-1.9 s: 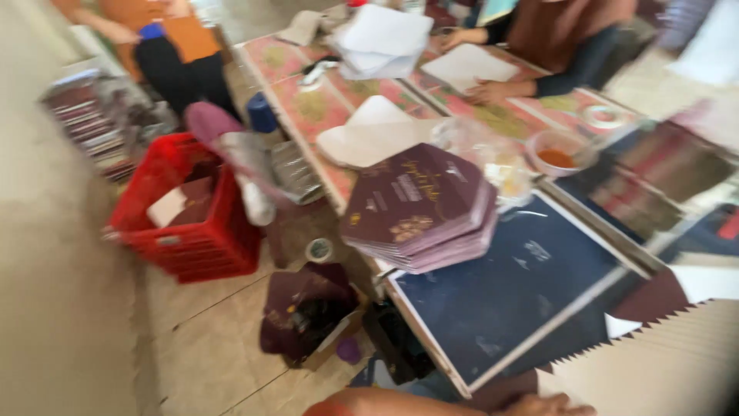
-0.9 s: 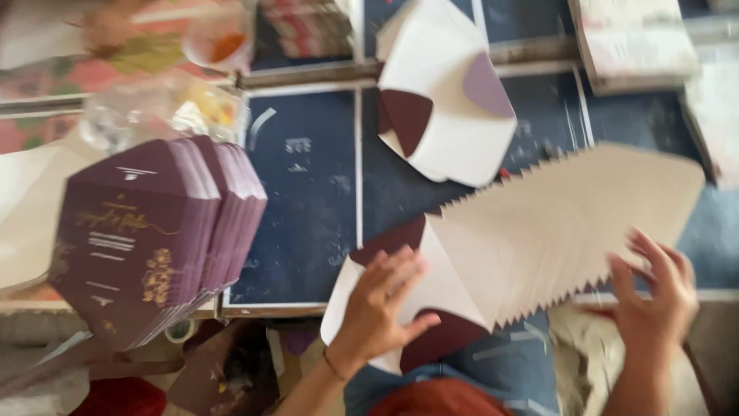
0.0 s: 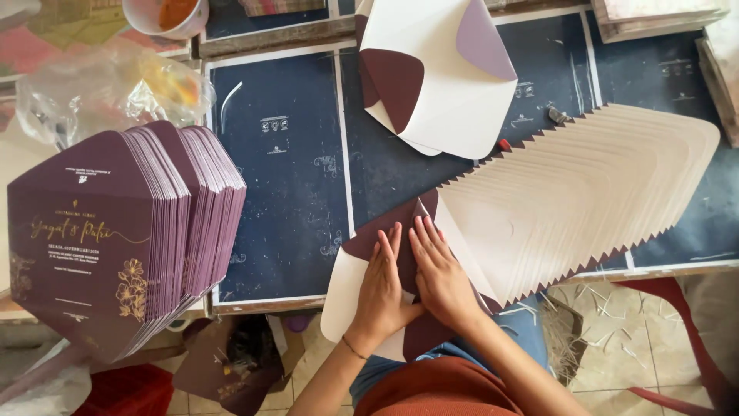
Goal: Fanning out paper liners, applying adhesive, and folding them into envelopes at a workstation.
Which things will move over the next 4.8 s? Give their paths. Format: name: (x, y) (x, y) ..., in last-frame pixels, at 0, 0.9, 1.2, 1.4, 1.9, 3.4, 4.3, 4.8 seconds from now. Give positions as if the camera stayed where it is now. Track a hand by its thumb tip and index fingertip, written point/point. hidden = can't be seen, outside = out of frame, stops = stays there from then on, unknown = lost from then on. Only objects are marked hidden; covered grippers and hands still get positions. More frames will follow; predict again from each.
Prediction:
left hand: (429, 302)/(385, 231) (459, 259)/(460, 248) (460, 268)/(454, 252) (442, 287)/(432, 269) (478, 271)/(473, 254) (491, 272)/(485, 252) stops
right hand: (424, 268)/(410, 231) (537, 228)/(523, 212) (496, 235)/(481, 220) (449, 247)/(439, 213) (545, 222)/(532, 208) (562, 217)/(547, 203) (487, 166)/(495, 158) (484, 188)/(480, 177)

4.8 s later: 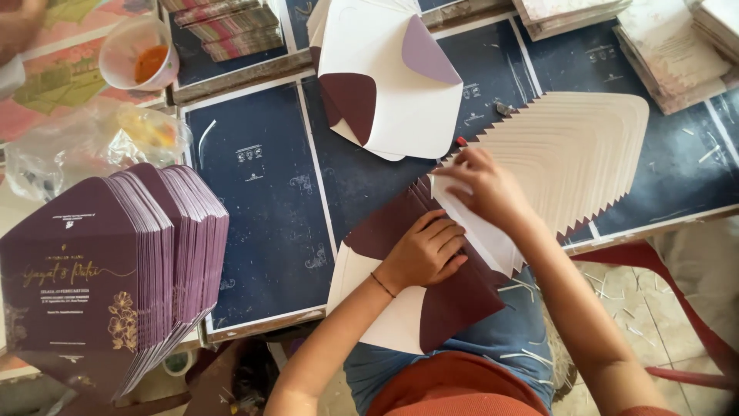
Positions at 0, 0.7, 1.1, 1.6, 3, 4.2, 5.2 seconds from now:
left hand: (469, 258)/(462, 240) (465, 265)/(469, 246) (462, 270)/(462, 246) (463, 266)/(464, 244) (459, 264)/(460, 244) (460, 260)/(461, 241) (453, 267)/(455, 245)
right hand: (450, 184)/(444, 173) (458, 188)/(448, 182) (468, 192)/(464, 187) (434, 195)/(438, 183) (508, 223)/(503, 211) (442, 174)/(436, 180) (477, 215)/(473, 196)

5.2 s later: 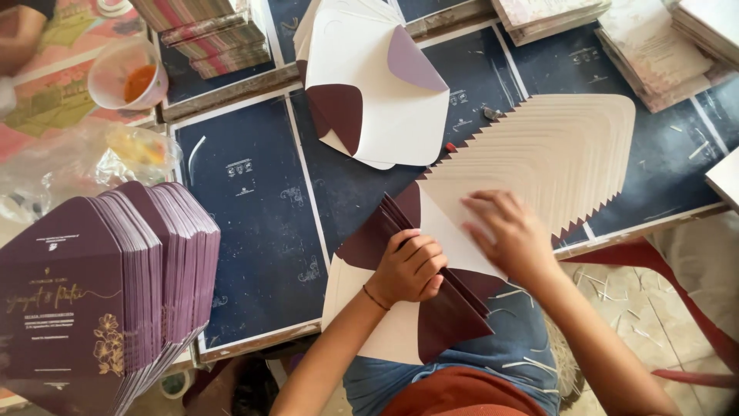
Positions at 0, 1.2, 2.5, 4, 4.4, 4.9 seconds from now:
batch of maroon envelopes with cream lining: (462, 231) (464, 229) (466, 230) (473, 226) (477, 220) (476, 221)
left hand: (447, 278)/(448, 256) (444, 295)/(440, 273) (475, 257)/(468, 240) (495, 251)/(487, 228) (476, 265)/(478, 237) (491, 250)/(486, 227)
right hand: (468, 225)/(464, 206) (432, 239)/(419, 213) (532, 185)/(515, 181) (542, 180)/(526, 179) (466, 226)/(452, 203) (505, 198)/(478, 171)

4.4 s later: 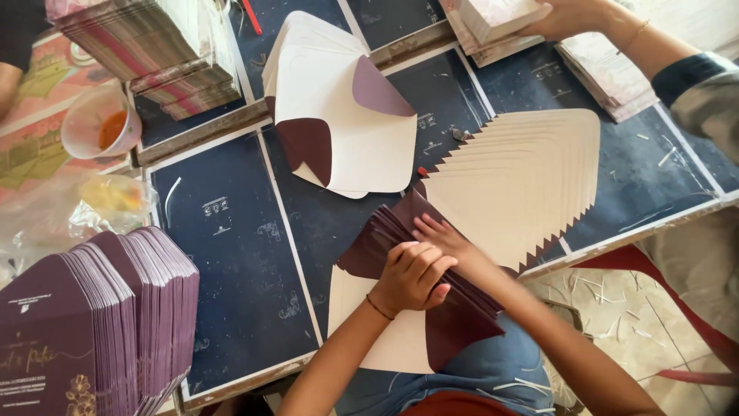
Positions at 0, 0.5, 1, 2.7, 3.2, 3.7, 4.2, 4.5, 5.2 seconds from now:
batch of maroon envelopes with cream lining: (450, 243) (449, 244) (454, 241) (468, 210) (462, 232) (470, 226) stops
left hand: (451, 290)/(453, 260) (466, 273)/(460, 248) (478, 261)/(471, 237) (493, 221)/(487, 209) (493, 242)/(486, 222) (512, 226)/(501, 208) (517, 212)/(505, 208) (494, 251)/(492, 226) (501, 239)/(486, 225)
right hand: (441, 249)/(425, 225) (475, 220)/(447, 193) (532, 182)/(514, 173) (539, 134)/(533, 139) (493, 181)/(474, 161) (557, 149)/(542, 142) (550, 157)/(526, 154) (466, 215)/(449, 192) (491, 188)/(469, 169)

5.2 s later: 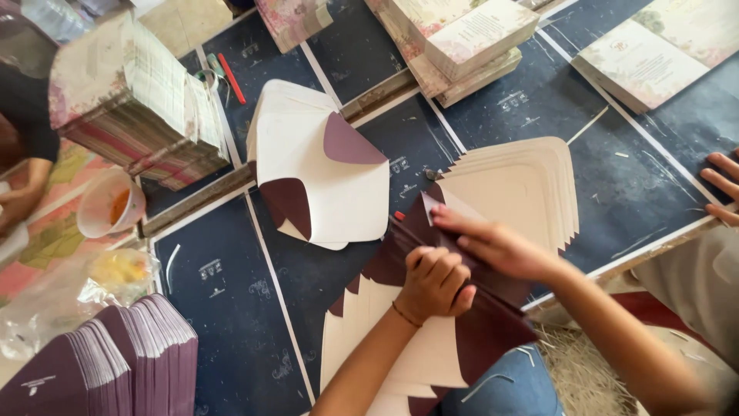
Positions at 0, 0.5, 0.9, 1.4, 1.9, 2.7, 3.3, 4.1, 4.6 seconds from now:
left hand: (476, 291)/(464, 275) (499, 265)/(486, 249) (474, 288)/(473, 265) (496, 263)/(489, 246) (515, 246)/(503, 233) (523, 246)/(513, 232) (519, 244)/(514, 228) (511, 269)/(506, 247) (534, 232)/(526, 218)
right hand: (460, 239)/(437, 221) (539, 177)/(525, 171) (453, 250)/(436, 228) (494, 211)/(466, 193) (556, 172)/(543, 170) (558, 180)/(535, 169) (551, 181)/(539, 175) (484, 224)/(461, 204) (563, 175)/(541, 163)

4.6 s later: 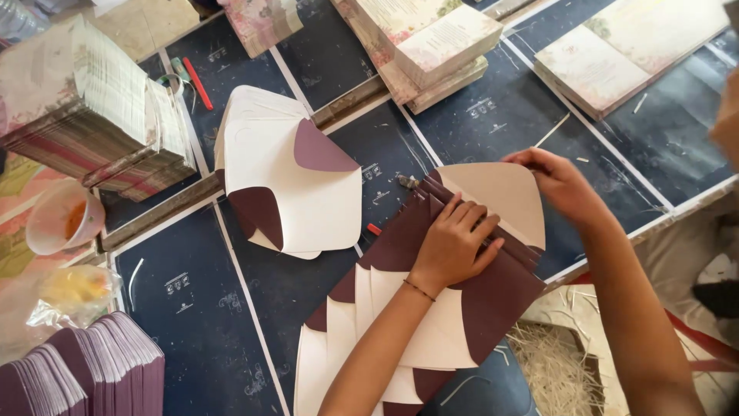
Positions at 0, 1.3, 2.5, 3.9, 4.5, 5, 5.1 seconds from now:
batch of maroon envelopes with cream lining: (421, 289) (388, 388) (311, 352) (351, 339) (340, 312) (319, 310) (304, 323)
left hand: (501, 238)/(494, 223) outside (285, 399)/(229, 352) (299, 372)/(279, 358) (304, 365)/(278, 351) (300, 379)/(274, 372) (302, 381)/(276, 374)
right hand: (528, 180)/(507, 168) (409, 368)/(402, 322) (373, 347)/(366, 280) (401, 317)/(386, 288) (398, 310)/(402, 283) (246, 398)/(248, 301) (264, 384)/(258, 325)

